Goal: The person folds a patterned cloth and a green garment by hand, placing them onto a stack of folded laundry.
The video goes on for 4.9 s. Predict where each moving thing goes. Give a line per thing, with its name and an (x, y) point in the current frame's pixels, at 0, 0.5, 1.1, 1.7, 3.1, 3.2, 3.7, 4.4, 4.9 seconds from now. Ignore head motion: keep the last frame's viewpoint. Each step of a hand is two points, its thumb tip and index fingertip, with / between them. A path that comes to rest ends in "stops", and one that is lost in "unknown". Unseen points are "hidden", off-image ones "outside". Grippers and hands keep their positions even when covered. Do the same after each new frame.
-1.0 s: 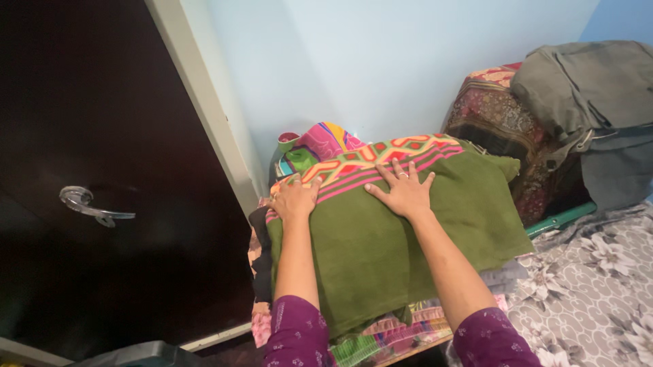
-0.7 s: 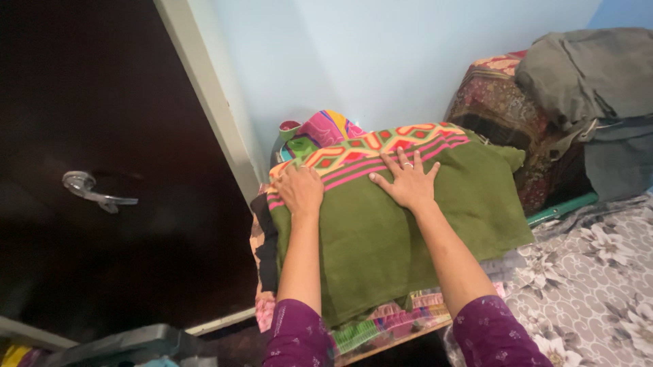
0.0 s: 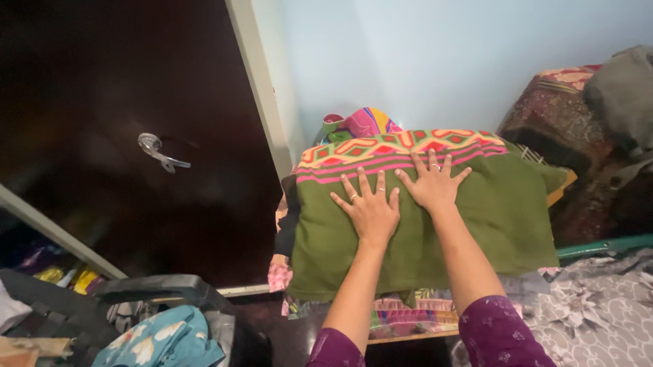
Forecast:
right hand: (396, 175)/(414, 152) (428, 200)/(434, 167) (463, 216)/(468, 175) (456, 215)/(464, 177) (449, 214)/(462, 178) (450, 214)/(463, 178) (452, 213)/(469, 179) (455, 214)/(480, 182) (456, 212)/(484, 184)

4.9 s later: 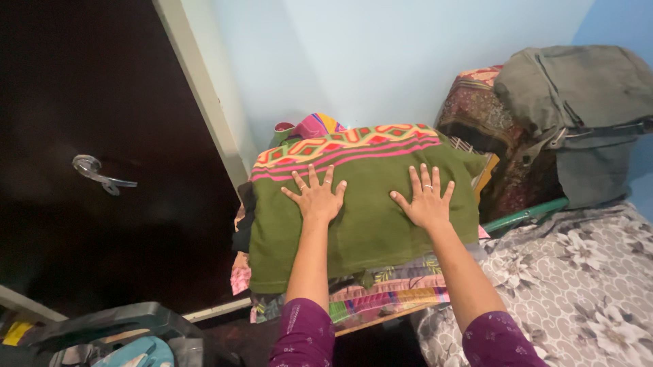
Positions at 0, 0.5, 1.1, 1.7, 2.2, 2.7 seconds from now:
left hand: (344, 184)/(330, 166) (345, 182)/(331, 164) (348, 182)/(334, 164) (348, 182)/(335, 164) (351, 184)/(336, 166) (375, 186)/(364, 165)
right hand: (393, 195)/(414, 167) (399, 202)/(421, 174) (413, 217)/(436, 187) (460, 242)/(488, 217) (506, 272)/(537, 250) (548, 294)/(582, 277)

